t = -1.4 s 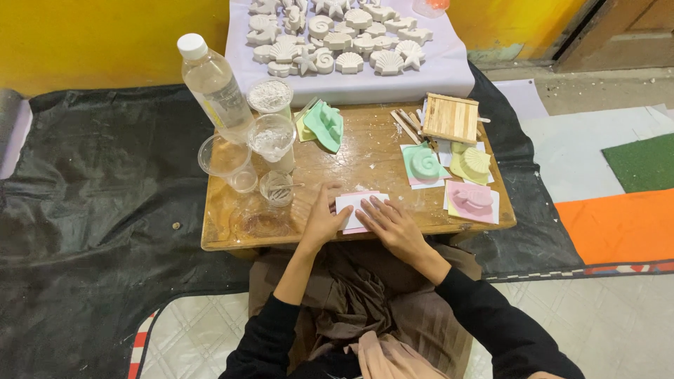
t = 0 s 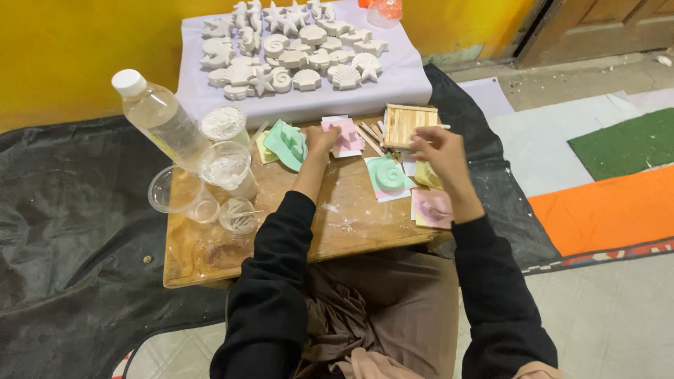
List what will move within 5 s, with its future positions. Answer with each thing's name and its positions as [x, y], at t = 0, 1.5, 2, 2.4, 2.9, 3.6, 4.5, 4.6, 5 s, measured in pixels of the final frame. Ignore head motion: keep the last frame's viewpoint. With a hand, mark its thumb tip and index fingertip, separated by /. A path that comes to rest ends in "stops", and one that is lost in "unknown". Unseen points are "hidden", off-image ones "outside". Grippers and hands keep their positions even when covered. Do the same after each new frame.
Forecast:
yellow silicone shell mold: [425, 175] [450, 167] [454, 162] [471, 164] [357, 177] [301, 205] [324, 212] [326, 211] [330, 210]
white paper card: hidden hidden hidden [471, 182] [360, 159] [313, 191] [348, 179] stops
left hand: [339, 128]/[325, 131] [429, 179]/[426, 177] [427, 169]/[426, 169] [430, 171]/[432, 167] [353, 166]/[362, 161] [313, 200]/[311, 182] [321, 197]/[330, 192] [322, 199]/[331, 198] [320, 200]/[326, 194]
right hand: [410, 138]/[415, 129] [438, 169]/[453, 173] [451, 153]/[462, 158] [472, 151]/[482, 155] [362, 183]/[370, 178] [336, 209]/[326, 204] [358, 204]/[359, 210] [364, 202]/[363, 210] [373, 201]/[372, 210]

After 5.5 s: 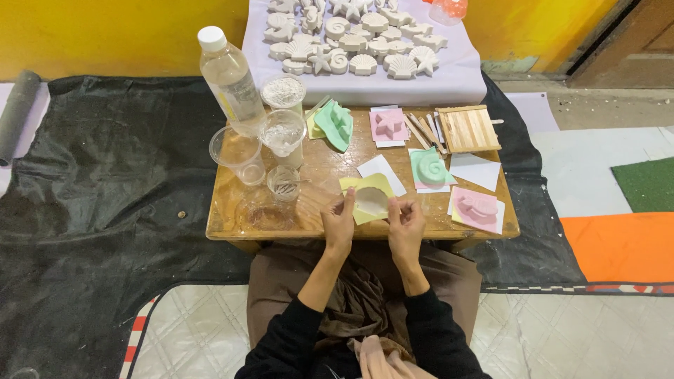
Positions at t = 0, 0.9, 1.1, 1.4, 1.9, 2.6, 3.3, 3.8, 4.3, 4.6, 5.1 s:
yellow silicone shell mold: [368, 198] [374, 196] [376, 196] [379, 198] [380, 206] [372, 194] [371, 192] [366, 166] [377, 169] stops
white plaster shell cast: [371, 200] [375, 204] [377, 203] [379, 206] [379, 210] [371, 194] [372, 191] hidden hidden hidden [384, 184]
left hand: [351, 190]/[354, 214] [359, 194]/[357, 206] [359, 192]/[355, 206] [360, 191]/[358, 205] [361, 192]/[358, 204] [353, 185]/[350, 196] [357, 186]/[355, 193] [362, 176]/[360, 183] [377, 179]/[373, 180] [369, 179]/[362, 174] [376, 186]/[370, 188]
right hand: [395, 199]/[397, 206] [401, 184]/[402, 197] [401, 185]/[402, 198] [405, 190]/[405, 202] [406, 193]/[407, 206] [391, 184]/[388, 194] [388, 177]/[391, 183] [364, 181]/[371, 177] [390, 178]/[384, 185] stops

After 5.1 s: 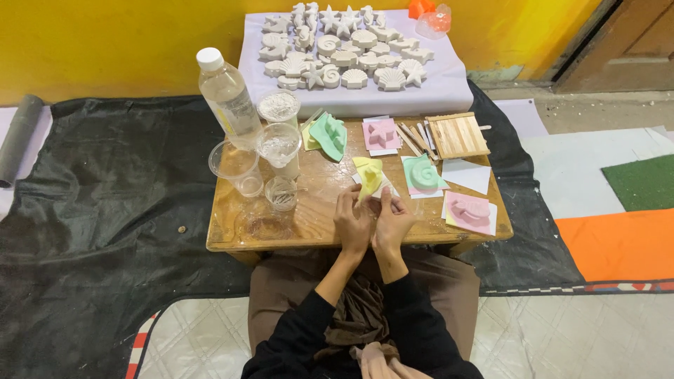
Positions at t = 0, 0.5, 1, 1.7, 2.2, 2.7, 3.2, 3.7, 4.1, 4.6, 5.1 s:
yellow silicone shell mold: [369, 176] [374, 175] [360, 167] [346, 174] stops
white plaster shell cast: [378, 193] [382, 193] [386, 193] [372, 202] [350, 190] [352, 202] [360, 206] [359, 207] [364, 212] stops
wooden popsicle stick: [412, 135] [412, 135] [412, 135] [412, 135] [412, 135] [412, 135] [409, 137] [401, 138] [407, 194] [376, 196] [375, 199]
left hand: [370, 194]/[364, 197] [365, 189]/[363, 195] [356, 181]/[351, 185] [361, 196]/[373, 193] [337, 189]/[352, 181] [336, 198]/[354, 189] [346, 197]/[364, 192] [344, 200]/[361, 193] [352, 205]/[368, 197] stops
right hand: [383, 185]/[378, 193] [393, 192]/[384, 198] [401, 193]/[390, 196] [375, 211]/[372, 202] [392, 202]/[386, 196] [418, 152]/[420, 150] [419, 151]/[424, 147] [404, 155]/[408, 145] [398, 196]/[400, 185] [387, 197]/[389, 199] [372, 198]/[384, 202]

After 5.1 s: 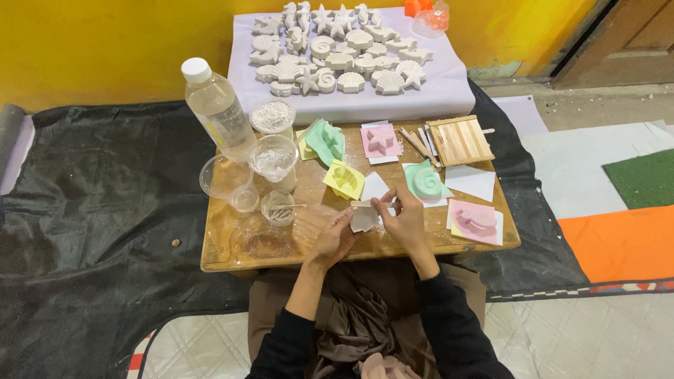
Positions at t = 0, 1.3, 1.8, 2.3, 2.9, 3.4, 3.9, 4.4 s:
wooden popsicle stick: [374, 204] [381, 204] [394, 182] [408, 182] [382, 187] stops
left hand: [351, 209]/[365, 201] [356, 215]/[369, 203] [353, 211]/[366, 201] [370, 225]/[369, 203] stops
right hand: [371, 199]/[382, 203] [369, 199]/[385, 199] [396, 186]/[394, 183] [405, 186]/[409, 186] [370, 194]/[376, 196] [375, 196]/[381, 196] stops

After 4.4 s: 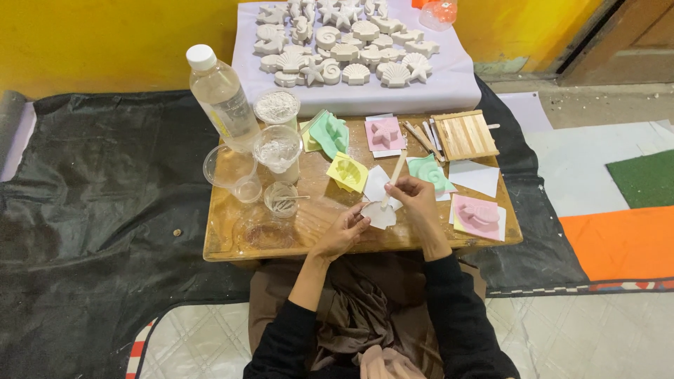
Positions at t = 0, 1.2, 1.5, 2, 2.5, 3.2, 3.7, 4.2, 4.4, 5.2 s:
wooden popsicle stick: [394, 179] [388, 178] [385, 179] [392, 177] [383, 182] [379, 181] [383, 177] [374, 181] [378, 178] [362, 178]
left hand: [371, 218]/[378, 202] [371, 217]/[377, 202] [372, 218]/[378, 202] [374, 219]/[380, 204] [374, 218]/[379, 203] [376, 221]/[379, 203] [380, 221]/[384, 204] [375, 220]/[378, 203] [379, 220]/[382, 204] [386, 220]/[388, 217]
right hand: [380, 187]/[387, 187] [374, 189]/[381, 187] [371, 189]/[378, 189] [381, 185]/[387, 187] [371, 190]/[377, 190] [369, 192]/[376, 191] [375, 189]/[381, 189] [368, 194]/[375, 193] [368, 192]/[372, 192] [363, 195]/[364, 191]

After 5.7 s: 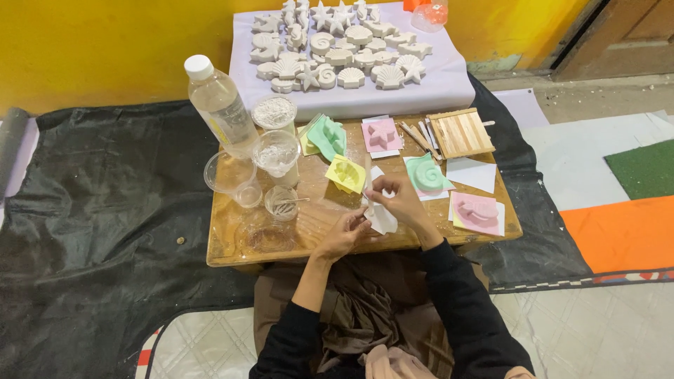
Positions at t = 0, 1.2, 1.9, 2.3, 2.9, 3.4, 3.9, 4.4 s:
white plaster shell cast: [381, 219] [377, 213] [362, 207] stops
wooden popsicle stick: [369, 182] [388, 182] [404, 211] [382, 210] [380, 211] [390, 204] [392, 205] [383, 207]
left hand: [376, 220]/[377, 203] [371, 215]/[376, 201] [348, 200]/[352, 201] [350, 200]/[358, 187] [352, 200]/[364, 186] stops
right hand: [365, 196]/[368, 194] [376, 189]/[385, 188] [393, 213]/[400, 213] [369, 213]/[375, 216] [365, 213]/[376, 217] [374, 210]/[390, 207] [382, 207]/[395, 205] [370, 209]/[383, 209]

